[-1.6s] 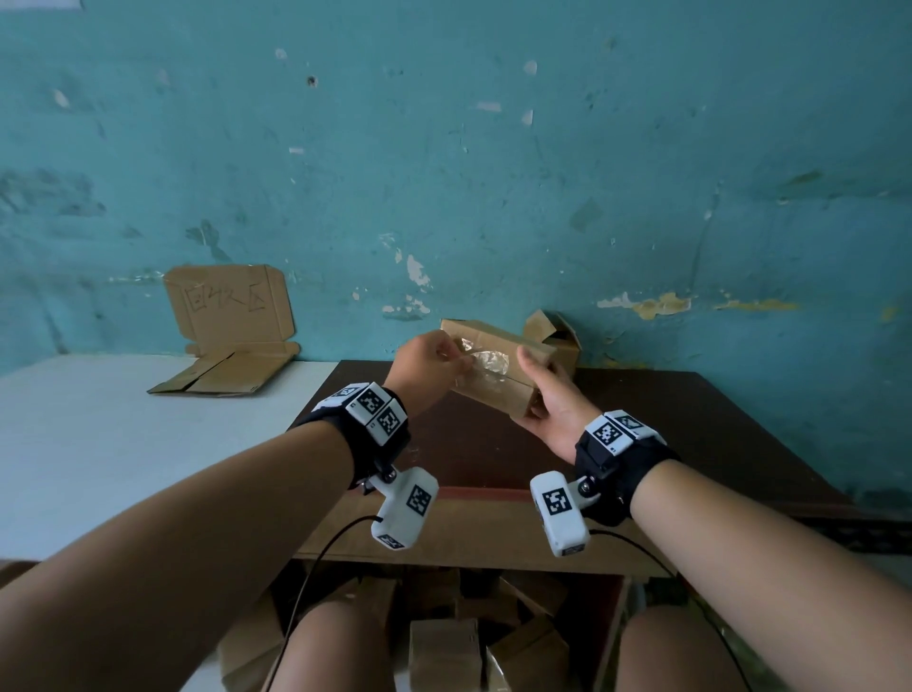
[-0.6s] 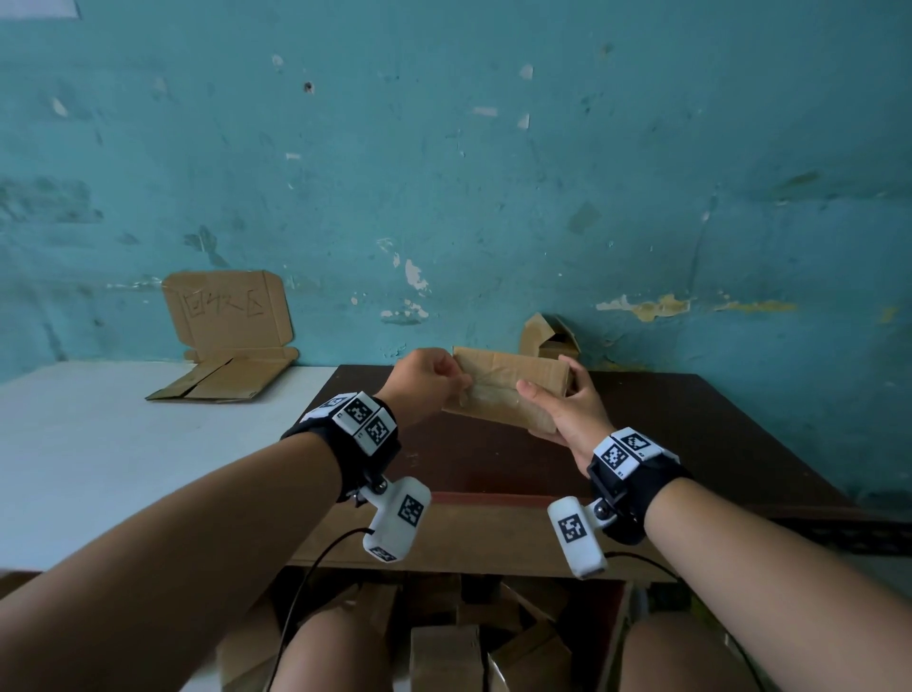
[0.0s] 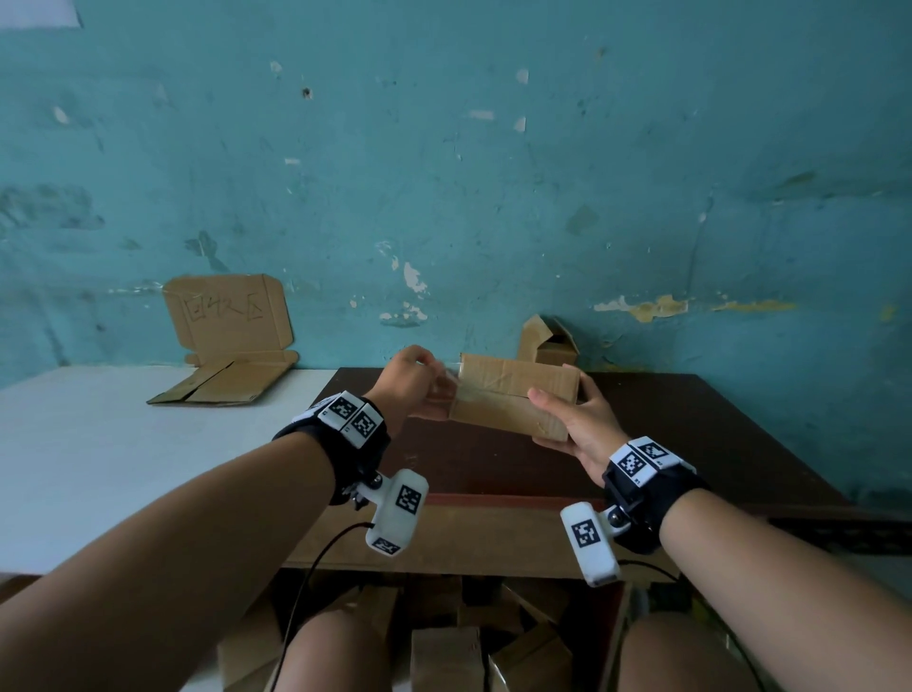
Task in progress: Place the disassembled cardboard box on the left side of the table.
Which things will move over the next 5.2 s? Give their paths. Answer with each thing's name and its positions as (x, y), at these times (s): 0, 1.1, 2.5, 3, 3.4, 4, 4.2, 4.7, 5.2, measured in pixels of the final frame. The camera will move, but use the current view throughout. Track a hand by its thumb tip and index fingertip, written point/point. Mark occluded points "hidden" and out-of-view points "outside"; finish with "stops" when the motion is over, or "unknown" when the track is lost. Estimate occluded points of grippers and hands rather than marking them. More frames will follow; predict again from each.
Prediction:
small brown cardboard box: (514, 397) (518, 388) (551, 397) (552, 409) (527, 420) (513, 418) (506, 414) (501, 395) (495, 379)
strip of clear packing tape: (452, 378) (473, 379) (450, 372) (440, 405) (445, 444) (446, 450) (440, 470) stops
left hand: (439, 364)/(438, 369) (462, 342)/(473, 368) (418, 368)/(411, 372) (426, 398)/(415, 403) (429, 448)/(431, 446) (464, 469)/(421, 491) (453, 467)/(425, 480) (444, 380)/(452, 368) (465, 382)/(458, 366)
right hand: (530, 396)/(556, 369) (525, 379)/(566, 356) (567, 399)/(586, 379) (568, 410)/(585, 392) (542, 417)/(566, 395) (526, 414)/(553, 392) (519, 410)/(547, 384) (511, 382)/(519, 380) (520, 384)/(529, 353)

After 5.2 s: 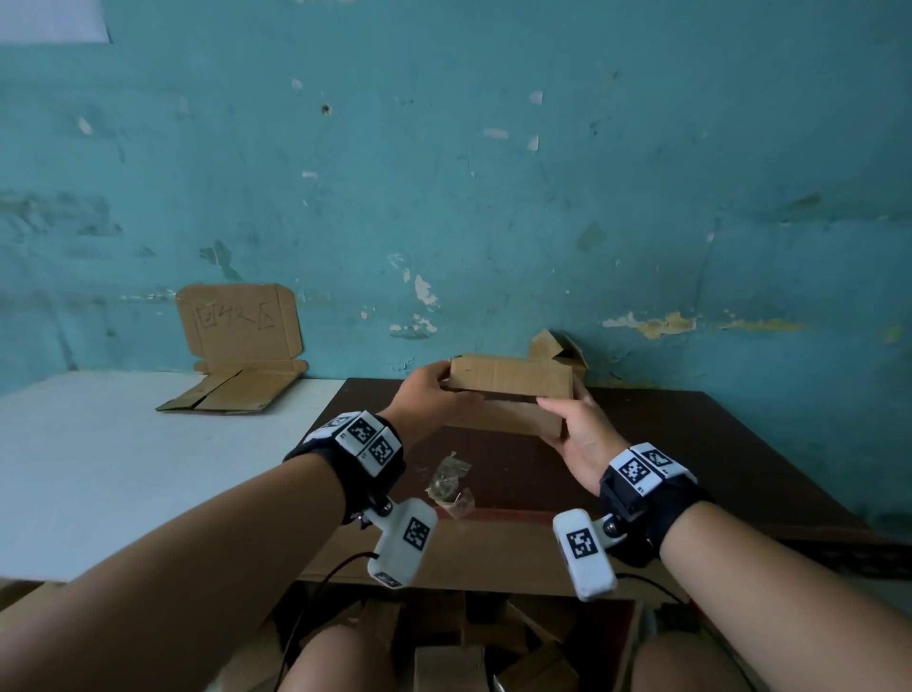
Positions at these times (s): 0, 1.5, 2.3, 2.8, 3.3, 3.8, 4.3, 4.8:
small brown cardboard box: (510, 394) (503, 400) (503, 400) (514, 391) (517, 395) (498, 404) (503, 401) (515, 418)
left hand: (481, 396)/(474, 380) (451, 403)/(455, 374) (434, 350)/(449, 373) (495, 390)/(474, 382) (459, 350)/(475, 359) (467, 380)/(466, 380) (439, 372)/(456, 378) (457, 417)/(459, 419)
right hand: (535, 399)/(544, 369) (544, 417)/(545, 365) (584, 363)/(557, 379) (530, 393)/(553, 369) (550, 392)/(556, 370) (561, 385)/(550, 384) (544, 411)/(558, 423) (556, 426)/(561, 423)

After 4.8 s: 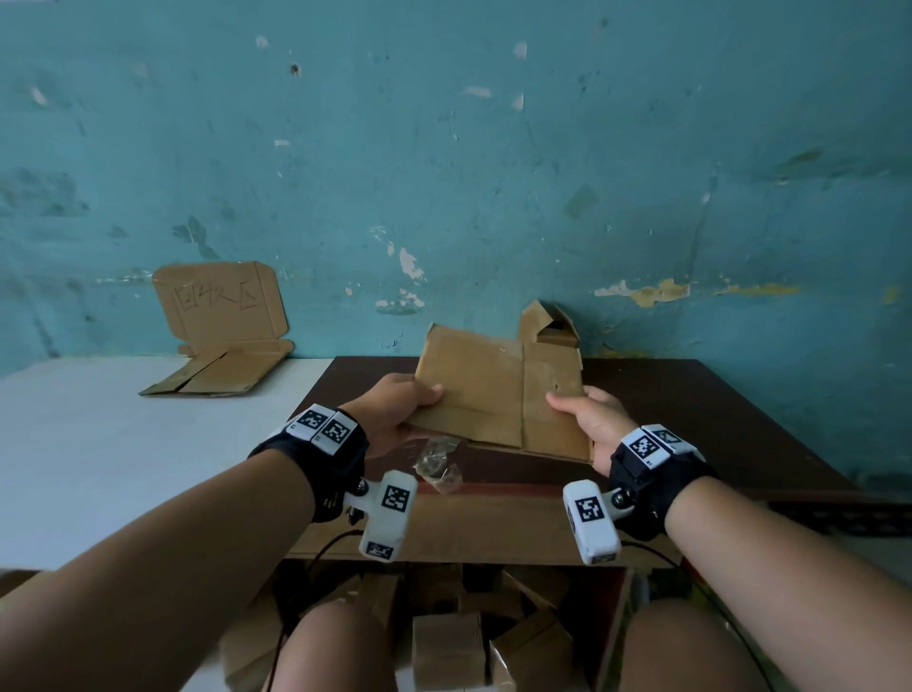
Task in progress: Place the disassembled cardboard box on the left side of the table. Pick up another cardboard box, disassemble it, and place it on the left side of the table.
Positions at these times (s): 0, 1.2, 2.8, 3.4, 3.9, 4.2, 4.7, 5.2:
small brown cardboard box: (502, 391) (269, 390) (215, 367) stops
small brown cardboard box: (550, 330) (550, 330) (550, 330) (550, 330) (550, 330) (550, 330) (537, 340) (516, 333)
left hand: (441, 392)/(444, 394) (213, 398)/(196, 416) (171, 378)/(167, 379) (258, 379)/(263, 380) (414, 378)/(424, 383) (444, 371)/(452, 378) (444, 364)/(453, 371) (443, 359)/(453, 362)
right hand: (543, 398)/(549, 394) (304, 380)/(322, 395) (242, 360)/(260, 363) (368, 352)/(374, 355) (539, 357)/(533, 358) (543, 346)/(545, 336) (523, 331)/(536, 345) (543, 296)/(540, 310)

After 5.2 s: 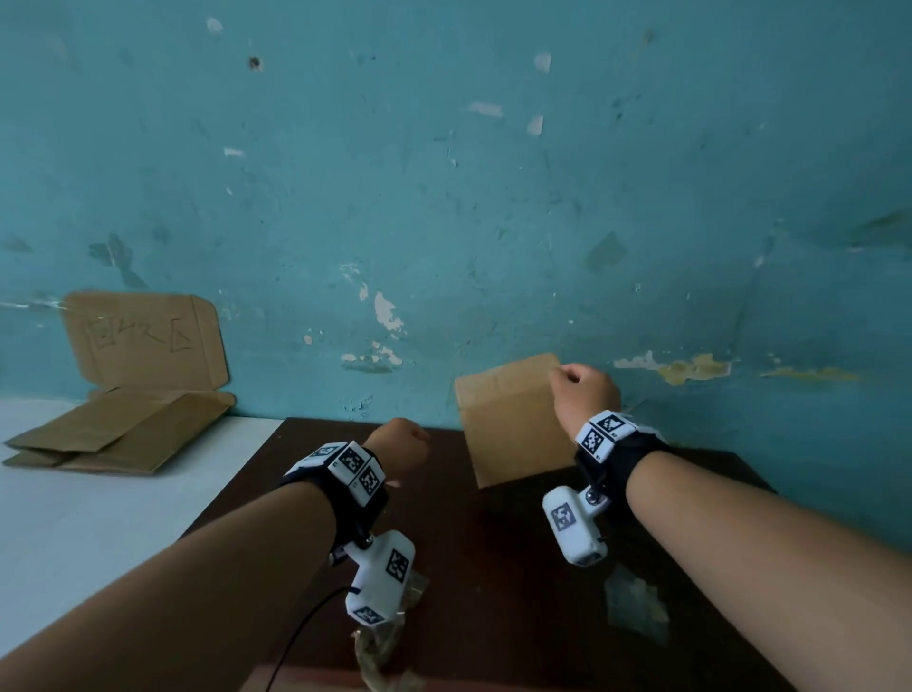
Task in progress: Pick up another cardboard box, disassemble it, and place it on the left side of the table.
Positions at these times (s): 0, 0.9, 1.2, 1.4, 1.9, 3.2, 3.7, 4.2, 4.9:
small brown cardboard box: (516, 419) (461, 442) (462, 446) (465, 449) (464, 459) (460, 451) (472, 440) (443, 422) (443, 462)
strip of clear packing tape: hidden hidden hidden hidden hidden (463, 458) (514, 450) (495, 442) (490, 464)
left hand: (417, 448)/(430, 451) (401, 440)/(389, 448) (396, 448)/(384, 433) (395, 438)/(384, 440) (385, 445)/(380, 459) (380, 442)/(371, 455) (409, 437)/(388, 458) (447, 442)/(444, 453) (453, 453)/(458, 485)
right hand: (556, 375)/(551, 393) (493, 455)/(510, 438) (501, 459)/(519, 438) (502, 458)/(533, 429) (516, 452)/(535, 417) (492, 464)/(512, 424) (507, 450)/(527, 410) (482, 449)/(504, 401) (426, 516)/(492, 427)

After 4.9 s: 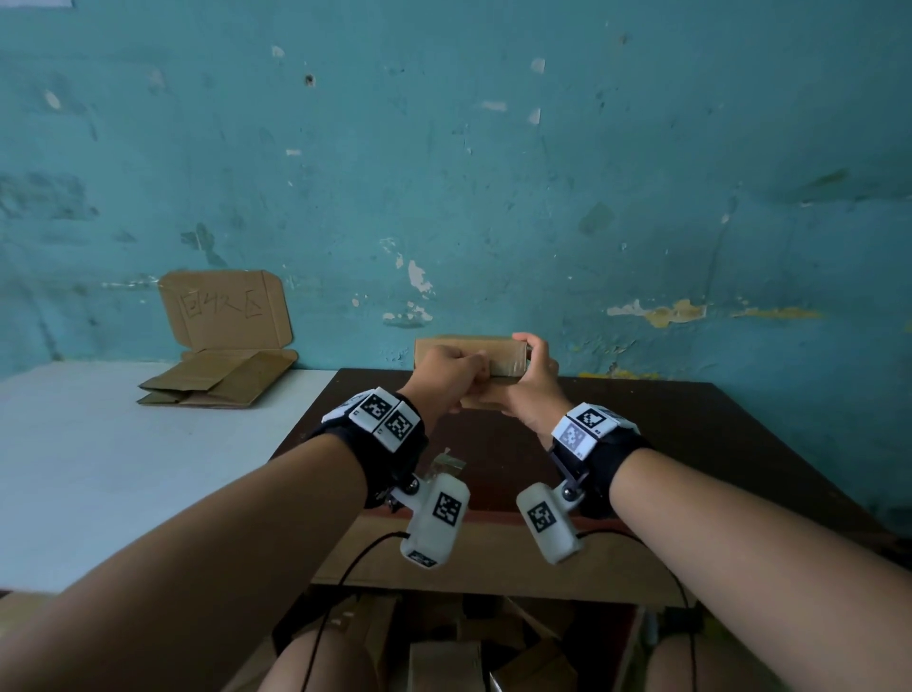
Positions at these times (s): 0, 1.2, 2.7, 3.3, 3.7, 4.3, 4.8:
small brown cardboard box: (475, 368) (477, 392) (464, 395) (456, 401) (462, 403) (485, 390) (495, 388)
strip of clear packing tape: (507, 361) (536, 385) (555, 405) (577, 455) (554, 479) (568, 481) (568, 481)
left hand: (482, 353)/(486, 376) (451, 348)/(442, 369) (431, 353)/(419, 361) (422, 355)/(406, 360) (429, 361)/(416, 364) (482, 389)/(439, 379) (484, 384)/(466, 383)
right hand: (466, 393)/(507, 341) (507, 388)/(539, 368) (593, 411)/(599, 416) (575, 443)/(571, 442) (526, 486)/(541, 470) (509, 399)/(526, 387) (514, 388)/(545, 387)

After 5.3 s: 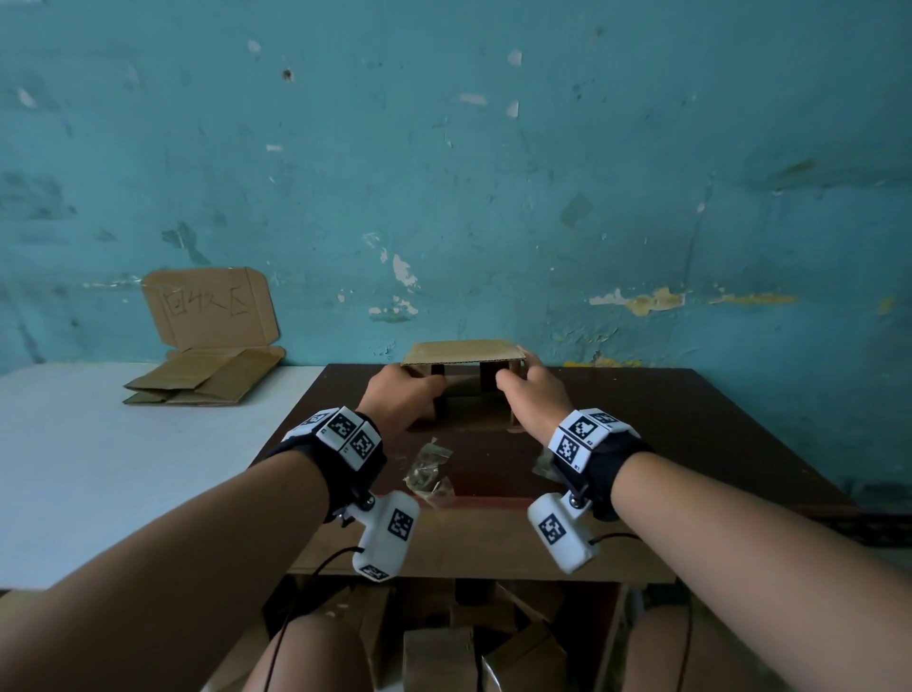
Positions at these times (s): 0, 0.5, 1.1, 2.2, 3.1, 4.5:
left hand: (438, 382)/(425, 399) (428, 384)/(435, 390) (420, 343)/(439, 363) (450, 381)/(420, 357) (428, 346)/(438, 350) (425, 391)/(414, 390)
right hand: (506, 373)/(508, 360) (516, 375)/(514, 372) (554, 335)/(531, 369) (498, 380)/(530, 353) (503, 350)/(523, 348) (517, 394)/(524, 392)

